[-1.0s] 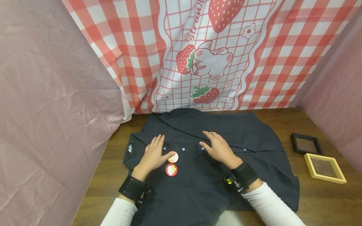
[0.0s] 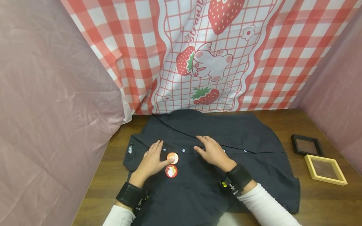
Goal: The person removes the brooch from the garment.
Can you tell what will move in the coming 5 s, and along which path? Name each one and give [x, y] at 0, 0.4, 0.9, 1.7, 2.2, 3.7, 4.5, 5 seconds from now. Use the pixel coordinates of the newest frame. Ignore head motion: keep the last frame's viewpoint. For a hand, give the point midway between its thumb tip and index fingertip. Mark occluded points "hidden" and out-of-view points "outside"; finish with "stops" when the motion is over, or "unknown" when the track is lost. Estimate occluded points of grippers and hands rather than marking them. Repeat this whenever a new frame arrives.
left hand: [172, 150] [173, 152] [172, 156] [171, 159] [172, 161] unknown
right hand: [198, 141] [197, 142] [195, 144] [192, 148] [188, 149] [180, 156] [177, 158] [176, 159]

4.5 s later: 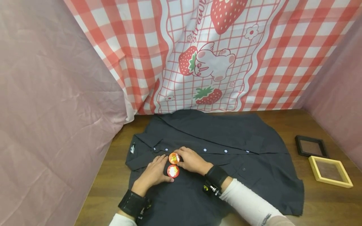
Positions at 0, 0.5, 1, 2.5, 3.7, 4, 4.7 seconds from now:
round orange badge brooch: [174, 158] [175, 158] [174, 159] [177, 157] [180, 157] [181, 157] [183, 157]
right hand: [179, 158] [178, 159] [178, 159] [179, 159] [182, 159] [184, 158] [186, 159]

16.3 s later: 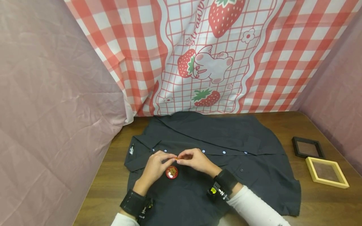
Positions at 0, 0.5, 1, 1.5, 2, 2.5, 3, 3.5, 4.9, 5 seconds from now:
round orange badge brooch: [177, 158] [177, 159] [178, 159] [179, 158] [180, 158] [183, 156] [184, 154] [188, 151] [194, 150] [195, 150]
right hand: [180, 160] [181, 160] [181, 161] [182, 160] [182, 160] [185, 158] [186, 156] [188, 153] [194, 152] [195, 152]

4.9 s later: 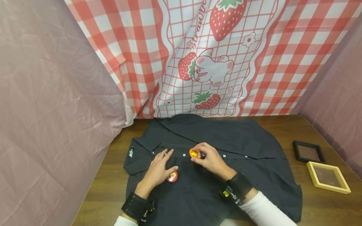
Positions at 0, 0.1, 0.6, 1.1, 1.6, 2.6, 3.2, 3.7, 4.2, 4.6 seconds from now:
round orange badge brooch: [195, 153] [195, 153] [197, 153] [199, 152] [202, 151] [206, 150] [210, 149] [213, 147] [217, 145] [220, 144]
right hand: [194, 155] [195, 155] [197, 155] [199, 154] [202, 153] [206, 151] [210, 150] [213, 149] [217, 147] [219, 145]

